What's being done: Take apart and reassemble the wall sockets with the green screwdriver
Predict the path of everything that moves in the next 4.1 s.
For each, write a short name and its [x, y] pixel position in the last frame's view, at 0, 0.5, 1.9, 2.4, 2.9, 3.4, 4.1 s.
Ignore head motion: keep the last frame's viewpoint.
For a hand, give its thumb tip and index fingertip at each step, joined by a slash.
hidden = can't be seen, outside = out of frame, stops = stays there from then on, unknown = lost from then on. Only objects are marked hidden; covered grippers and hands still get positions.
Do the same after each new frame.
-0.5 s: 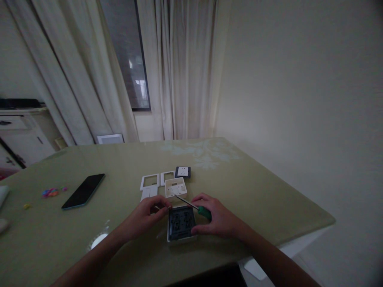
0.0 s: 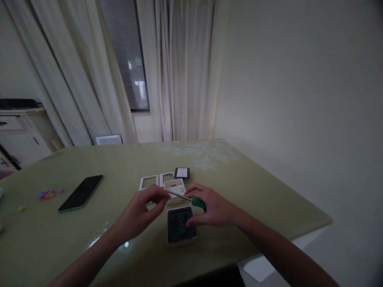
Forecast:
green screwdriver: [194, 201] [196, 184] stops
left hand: [166, 199]/[169, 200] [168, 211]/[169, 213] [174, 222]/[178, 228] [174, 223]/[171, 227] [173, 223]/[170, 231] stops
right hand: [186, 228]/[181, 199] [187, 186]/[190, 191] stops

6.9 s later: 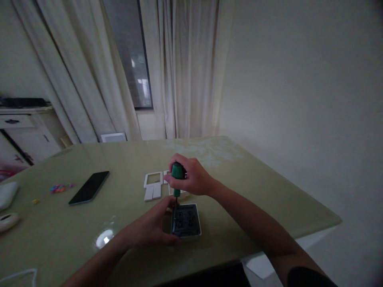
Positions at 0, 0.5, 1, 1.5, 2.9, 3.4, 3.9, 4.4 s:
green screwdriver: [177, 188] [177, 188] [178, 185] [175, 192] [173, 196] stops
left hand: [177, 242]/[180, 208] [176, 242]/[179, 209] [176, 242]/[181, 207] [177, 242]/[180, 208] [178, 239]/[183, 200] [177, 239]/[182, 200] [177, 239]/[182, 203] [178, 237]/[181, 203]
right hand: [165, 180]/[171, 173] [165, 179]/[171, 173] [167, 172]/[173, 169] [162, 189]/[164, 179] [171, 191]/[154, 181] [160, 195]/[158, 179] [158, 197]/[158, 181] [163, 197]/[156, 180]

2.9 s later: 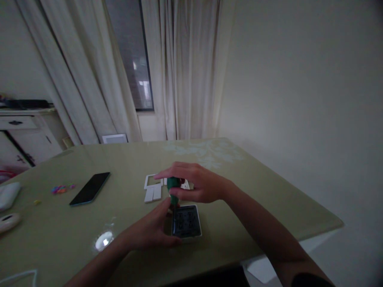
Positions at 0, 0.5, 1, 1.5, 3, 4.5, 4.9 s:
right hand: [172, 193]/[155, 182] [161, 196]/[158, 180] [159, 198]/[159, 182] [164, 198]/[157, 181] [184, 199]/[174, 194] [166, 194]/[165, 186] [168, 190]/[160, 179]

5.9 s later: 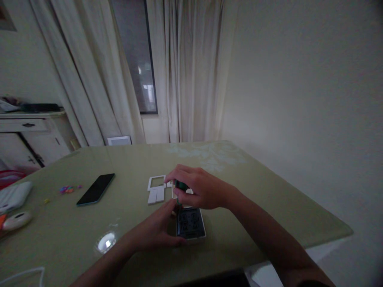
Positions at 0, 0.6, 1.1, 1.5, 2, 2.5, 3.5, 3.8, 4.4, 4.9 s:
right hand: [175, 192]/[166, 186] [177, 193]/[174, 189] [176, 200]/[163, 192] [177, 203]/[170, 190] [178, 193]/[163, 181] [171, 195]/[164, 180] [176, 191]/[163, 180] [173, 195]/[169, 184] [174, 195]/[164, 178] [175, 194]/[168, 176]

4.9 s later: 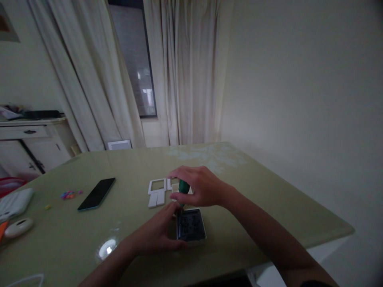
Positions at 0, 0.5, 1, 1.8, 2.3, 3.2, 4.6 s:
green screwdriver: [182, 200] [182, 199] [180, 201] [180, 201] [180, 194] [181, 196] [222, 176]
left hand: [183, 246]/[186, 213] [182, 246]/[186, 214] [182, 245]/[187, 203] [182, 245]/[185, 213] [183, 246]/[185, 216] [182, 248]/[184, 219] [163, 186]/[162, 183]
right hand: [174, 197]/[168, 179] [179, 196]/[164, 180] [181, 197]/[159, 182] [167, 198]/[173, 185] [175, 195]/[172, 183] [173, 194]/[167, 175] [226, 163]/[228, 171]

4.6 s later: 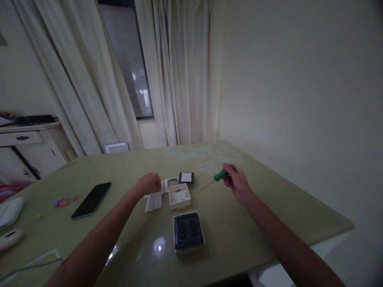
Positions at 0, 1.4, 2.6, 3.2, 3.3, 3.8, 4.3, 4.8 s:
left hand: [161, 188]/[159, 185] [167, 216]/[169, 221] [192, 216]/[197, 222] [196, 221]/[199, 229] [196, 221]/[200, 229] [196, 222]/[198, 226] [198, 224]/[196, 224] [195, 248]/[196, 209]

